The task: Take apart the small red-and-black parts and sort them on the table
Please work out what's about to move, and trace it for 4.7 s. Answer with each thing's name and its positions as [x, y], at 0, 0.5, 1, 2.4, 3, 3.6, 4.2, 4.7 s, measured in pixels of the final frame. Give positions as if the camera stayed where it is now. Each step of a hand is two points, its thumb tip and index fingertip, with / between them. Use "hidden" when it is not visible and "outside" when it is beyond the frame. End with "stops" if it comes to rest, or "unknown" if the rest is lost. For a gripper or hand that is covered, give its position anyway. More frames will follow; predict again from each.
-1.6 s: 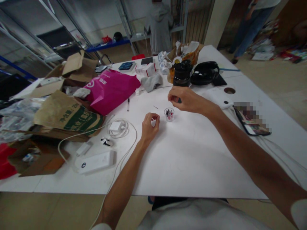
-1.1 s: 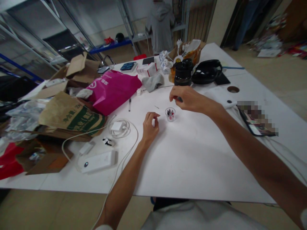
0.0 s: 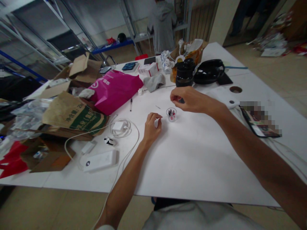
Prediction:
right hand: [175, 103]/[173, 104] [175, 103]/[173, 104] [176, 104]/[174, 105] [176, 105]/[174, 105] [176, 105]/[174, 105] [174, 106]/[171, 106] [174, 110]/[171, 111] [174, 112]/[171, 115]

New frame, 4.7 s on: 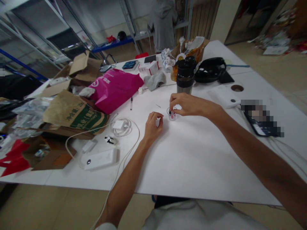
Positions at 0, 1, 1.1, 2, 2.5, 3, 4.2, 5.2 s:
small red plastic sleeve: hidden hidden hidden hidden hidden [172, 112] [168, 105] [162, 114]
small silver metal tip: hidden hidden hidden hidden hidden hidden [170, 100] [167, 112]
right hand: [174, 111]/[172, 114] [174, 112]/[172, 115] [174, 112]/[172, 115] [173, 112]/[172, 115] [174, 112]/[172, 115] [173, 107]/[172, 110] [168, 103]/[167, 101] [167, 115]/[170, 116]

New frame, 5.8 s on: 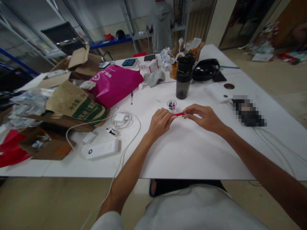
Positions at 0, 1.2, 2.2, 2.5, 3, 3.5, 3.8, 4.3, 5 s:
small red plastic sleeve: [179, 114] [182, 118] [183, 120] [187, 122] [183, 120] [158, 112] [156, 114] [157, 110] [159, 113]
small silver metal tip: [185, 113] [187, 115] [188, 117] [192, 113] [197, 108] [201, 102] [195, 109] [193, 112] [192, 116]
left hand: [176, 117]/[175, 118] [182, 121]/[182, 117] [190, 122]/[187, 122] [191, 124]/[190, 125] [185, 119]/[185, 116] [161, 110]/[159, 109] [158, 110]/[156, 109] [159, 109]/[156, 106] [164, 118]/[159, 108]
right hand: [183, 117]/[184, 113] [186, 117]/[187, 116] [188, 120]/[186, 117] [190, 121]/[189, 116] [197, 108]/[199, 102] [199, 105]/[198, 104] [194, 111]/[194, 111] [193, 115]/[193, 114] [194, 118]/[192, 118]

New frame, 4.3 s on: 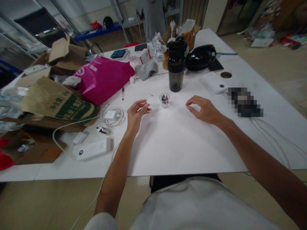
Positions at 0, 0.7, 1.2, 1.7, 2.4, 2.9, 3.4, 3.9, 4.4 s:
small red plastic sleeve: [148, 105] [150, 108] [155, 119] [161, 123] [153, 121] [152, 119] stops
small silver metal tip: [187, 105] [186, 110] [186, 112] [186, 112] hidden hidden hidden [185, 113] [185, 113]
left hand: [149, 104]/[147, 101] [155, 113]/[151, 103] [156, 117]/[153, 113] [161, 125]/[155, 128] [156, 130]/[157, 119] [155, 126]/[153, 117] [155, 127]/[151, 116] [148, 109]/[145, 110] [145, 106]/[144, 109]
right hand: [186, 109]/[187, 108] [188, 112]/[186, 112] [187, 113]/[185, 113] [187, 113]/[185, 113] [187, 113]/[186, 112] [187, 113]/[185, 112] [184, 110]/[182, 108] [160, 93]/[158, 90] [159, 95]/[159, 95]

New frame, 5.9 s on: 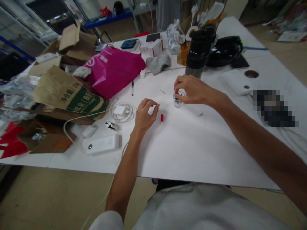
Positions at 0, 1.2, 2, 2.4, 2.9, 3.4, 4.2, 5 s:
small black plastic sleeve: [177, 100] [176, 94] [161, 107] [161, 107] [161, 105] [162, 106] [163, 107] [167, 111]
small silver metal tip: hidden [178, 89] [164, 103] [164, 104] [164, 102] hidden hidden [165, 108]
left hand: [158, 105]/[157, 106] [158, 105]/[158, 106] [166, 109]/[164, 110] [166, 109]/[164, 109] [164, 109]/[166, 105] [165, 110]/[167, 106] [166, 109]/[169, 110] [166, 113]/[172, 105]
right hand: [174, 97]/[174, 97] [172, 94]/[170, 89] [162, 109]/[158, 104] [162, 103]/[161, 102] [164, 105]/[159, 103] [165, 103]/[163, 105] [165, 106]/[160, 106] [172, 112]/[173, 101]

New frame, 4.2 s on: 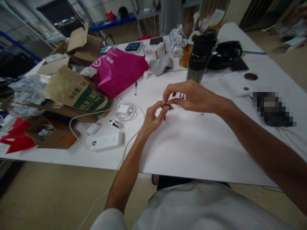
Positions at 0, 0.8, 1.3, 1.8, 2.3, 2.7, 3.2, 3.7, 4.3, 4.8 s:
small black plastic sleeve: [166, 105] [170, 109] [167, 101] [169, 108] [169, 116] [168, 116] stops
small silver metal tip: hidden [169, 104] [208, 104] [205, 110] stops
left hand: [169, 107]/[171, 108] [169, 110]/[175, 104] [170, 107]/[166, 96] [174, 117]/[169, 105] [172, 124]/[170, 114] [169, 124]/[169, 114] stops
right hand: [168, 104]/[164, 104] [176, 107]/[176, 98] [207, 107]/[207, 106] [206, 113]/[205, 111] [205, 115]/[204, 113] stops

